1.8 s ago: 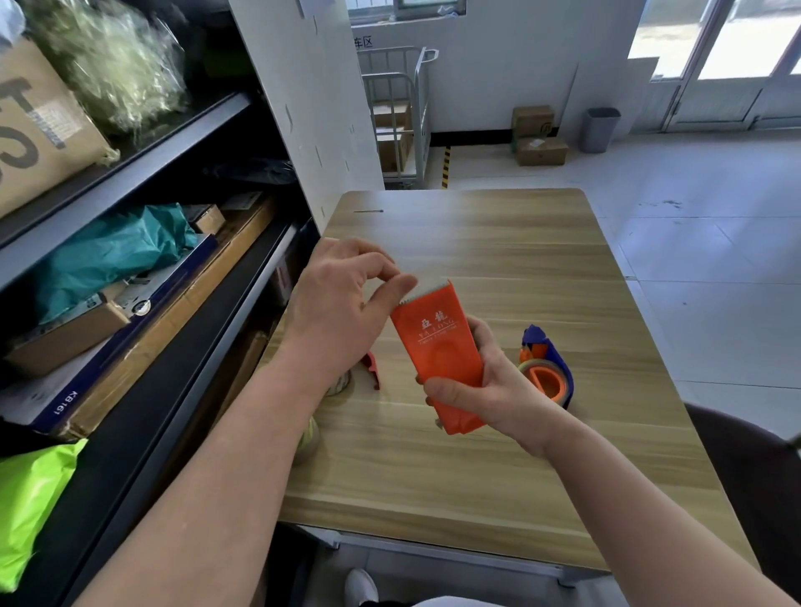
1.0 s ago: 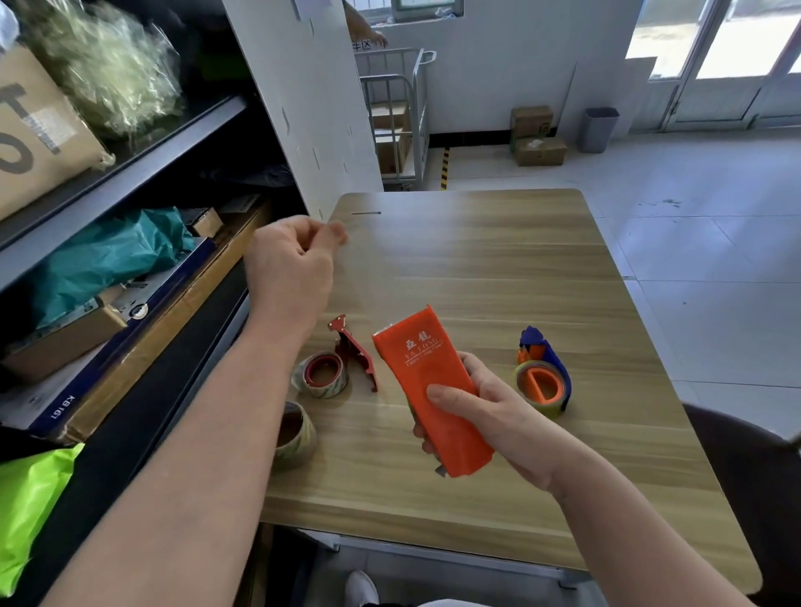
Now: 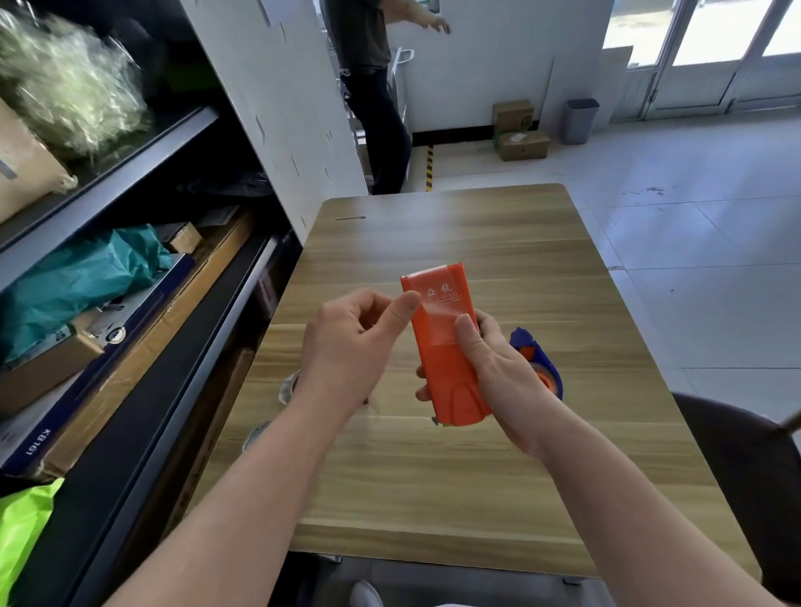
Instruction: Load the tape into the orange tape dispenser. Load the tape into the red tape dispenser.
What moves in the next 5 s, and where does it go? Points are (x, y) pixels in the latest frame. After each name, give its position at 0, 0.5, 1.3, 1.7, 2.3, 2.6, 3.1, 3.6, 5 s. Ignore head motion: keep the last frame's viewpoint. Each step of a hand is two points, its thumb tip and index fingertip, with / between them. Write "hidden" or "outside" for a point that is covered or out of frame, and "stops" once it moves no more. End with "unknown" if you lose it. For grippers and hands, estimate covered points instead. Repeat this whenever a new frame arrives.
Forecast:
orange tape dispenser with tape: (447, 344) (444, 360) (442, 351) (477, 341) (497, 335) (467, 350) (424, 410) (424, 411) (452, 345)
red tape dispenser: (365, 398) (365, 398) (365, 398) (365, 398) (365, 398) (365, 398) (365, 398) (365, 398) (253, 348)
used-up tape roll: (289, 389) (289, 389) (289, 389) (289, 389) (289, 389) (289, 389) (289, 389) (289, 389) (258, 361)
left hand: (421, 286)/(409, 318) (416, 295)/(413, 312) (438, 323)/(412, 337) (455, 341)/(414, 316) (518, 397)/(488, 376) (484, 402)/(458, 396) (441, 428)/(415, 426) (357, 386)/(361, 382) (303, 347)/(283, 335)
right hand: (455, 317)/(450, 308) (427, 346)/(446, 309) (440, 327)/(434, 323) (484, 318)/(460, 330) (514, 361)/(484, 323) (489, 394)/(474, 381) (516, 444)/(503, 425) (425, 462)/(413, 433) (382, 398)/(378, 393)

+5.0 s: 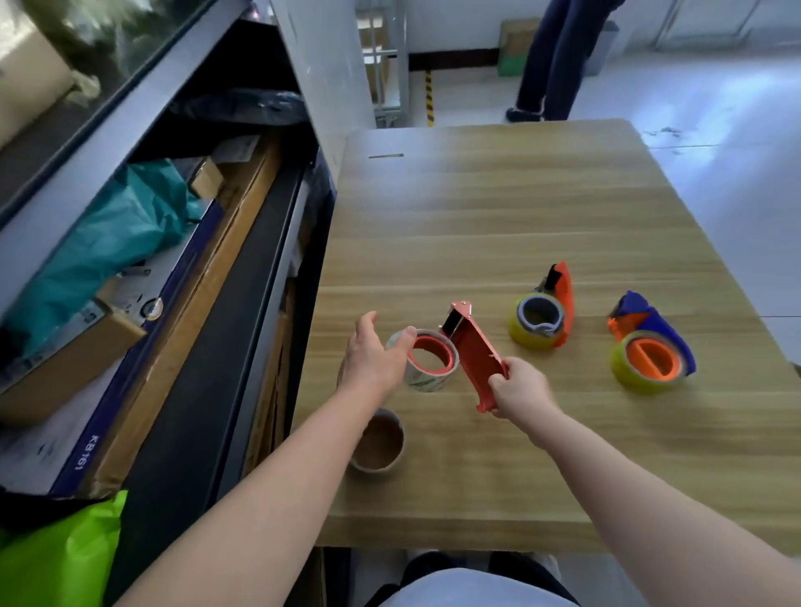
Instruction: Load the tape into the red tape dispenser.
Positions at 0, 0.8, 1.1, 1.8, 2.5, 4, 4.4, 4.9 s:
red tape dispenser: (464, 353) (561, 366) (567, 371) (526, 420) (481, 397) hidden hidden hidden
used-up tape roll: (425, 359) (496, 368) (503, 376) (368, 423) (355, 418) (358, 403) stops
left hand: (412, 324)/(372, 307) (497, 350)/(492, 341) (496, 363)/(489, 350) (350, 440)/(358, 448) (385, 460)/(357, 427) unknown
right hand: (501, 379)/(488, 372) (553, 386)/(548, 390) (564, 405)/(551, 381) (521, 444)/(514, 421) (478, 412)/(478, 400) unknown

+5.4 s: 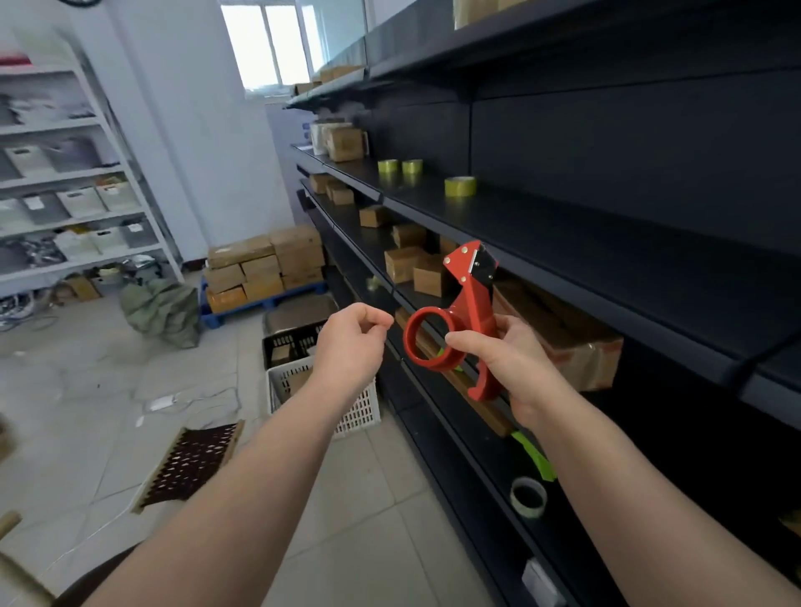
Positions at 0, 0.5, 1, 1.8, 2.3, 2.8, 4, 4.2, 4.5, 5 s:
red tape dispenser: (463, 320) (418, 214) (454, 176) (465, 173) (450, 207) (430, 339) outside outside hidden hidden
yellow tape roll: (461, 186) (461, 186) (461, 186) (460, 185) (485, 188) (470, 283) outside outside hidden hidden
left hand: (378, 319)/(392, 314) (375, 226)/(382, 224) (418, 189)/(421, 184) (445, 191)/(460, 179) (468, 189)/(482, 179) (451, 278)/(457, 273) outside outside unknown
right hand: (446, 331)/(477, 311) (403, 216)/(433, 210) (444, 167)/(455, 178) (458, 168)/(472, 176) (442, 206)/(455, 214) (429, 335)/(431, 341) outside outside unknown

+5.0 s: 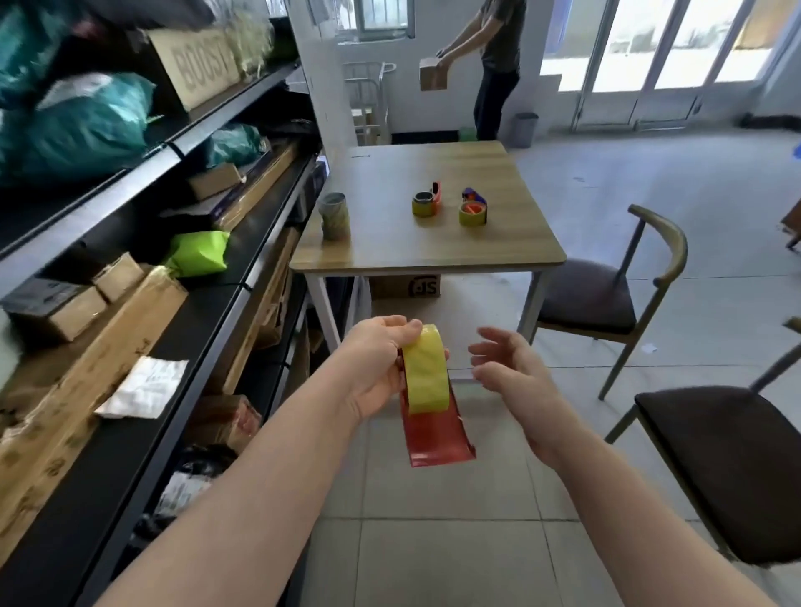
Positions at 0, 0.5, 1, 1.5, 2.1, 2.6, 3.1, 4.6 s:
red tape dispenser: (434, 419) (474, 320) (421, 231) (420, 212) (453, 155) (444, 144) (440, 137) (443, 133)
yellow tape roll: (425, 368) (465, 282) (420, 197) (416, 184) (440, 141) (424, 129) (415, 135) (420, 129)
left hand: (421, 329)/(415, 324) (466, 271)/(441, 256) (425, 205)/(414, 181) (420, 176)/(410, 172) (446, 132)/(441, 147) (408, 115)/(419, 120) (407, 136)/(408, 143) (410, 117)/(413, 136)
right hand: (470, 371)/(471, 332) (449, 314)/(449, 288) (413, 221)/(407, 197) (412, 188)/(407, 180) (434, 155)/(432, 154) (449, 126)/(433, 141) (433, 125)/(430, 142) (436, 124)/(431, 137)

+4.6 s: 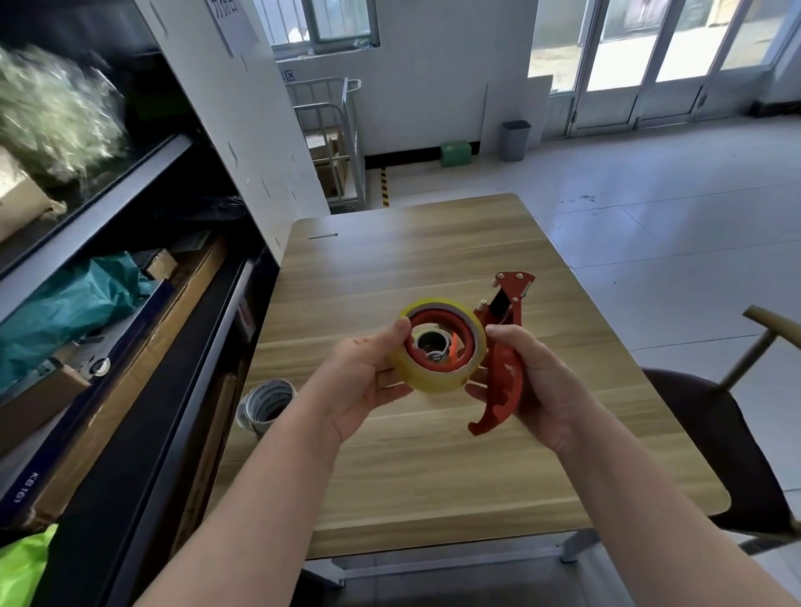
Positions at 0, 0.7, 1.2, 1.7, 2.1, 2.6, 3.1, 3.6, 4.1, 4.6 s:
red tape dispenser: (494, 350) (510, 371) (513, 387) (524, 384) (480, 359) (476, 371) (482, 386) (482, 382) (441, 374) (440, 372)
yellow tape roll: (438, 345) (453, 354) (467, 364) (478, 379) (461, 367) (469, 368) (480, 385) (475, 382) (460, 385) (468, 391)
left hand: (412, 323)/(420, 348) (423, 303)/(452, 341) (452, 336)/(471, 356) (467, 345)/(491, 377) (473, 363)/(485, 365) (482, 395)/(461, 342) (473, 361)/(456, 365) (477, 384)/(462, 360) (424, 303)/(418, 313) (406, 304)/(403, 314)
right hand: (477, 332)/(462, 342) (500, 336)/(470, 355) (505, 346)/(472, 359) (515, 349)/(483, 357) (503, 327)/(488, 334) (484, 331)/(461, 339) (461, 340)/(443, 370) (466, 354)/(446, 376) (447, 371)/(440, 385) (460, 374)/(446, 393)

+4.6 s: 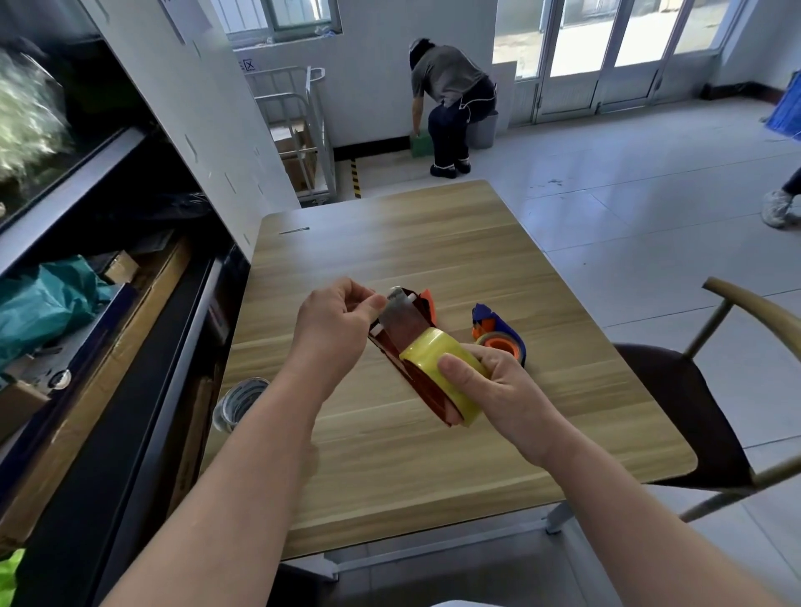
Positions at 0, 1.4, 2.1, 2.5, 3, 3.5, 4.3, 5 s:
red tape dispenser: (418, 358) (402, 351) (397, 359) (395, 350) (435, 317) (432, 320) (415, 330) (422, 352)
yellow tape roll: (447, 374) (450, 367) (449, 371) (448, 366) (485, 329) (484, 327) hidden hidden
left hand: (381, 292)/(378, 302) (332, 252)/(327, 268) (329, 265)/(327, 281) (322, 281)/(320, 297) (381, 334)/(397, 321) (431, 348)/(434, 322) (425, 344)/(425, 324) (379, 265)/(378, 272)
right hand: (438, 358)/(426, 379) (439, 348)/(444, 383) (444, 362)/(448, 388) (442, 366)/(451, 386) (528, 288)/(511, 330) (489, 277)/(465, 311) (407, 337)/(433, 281) (412, 371)/(423, 306)

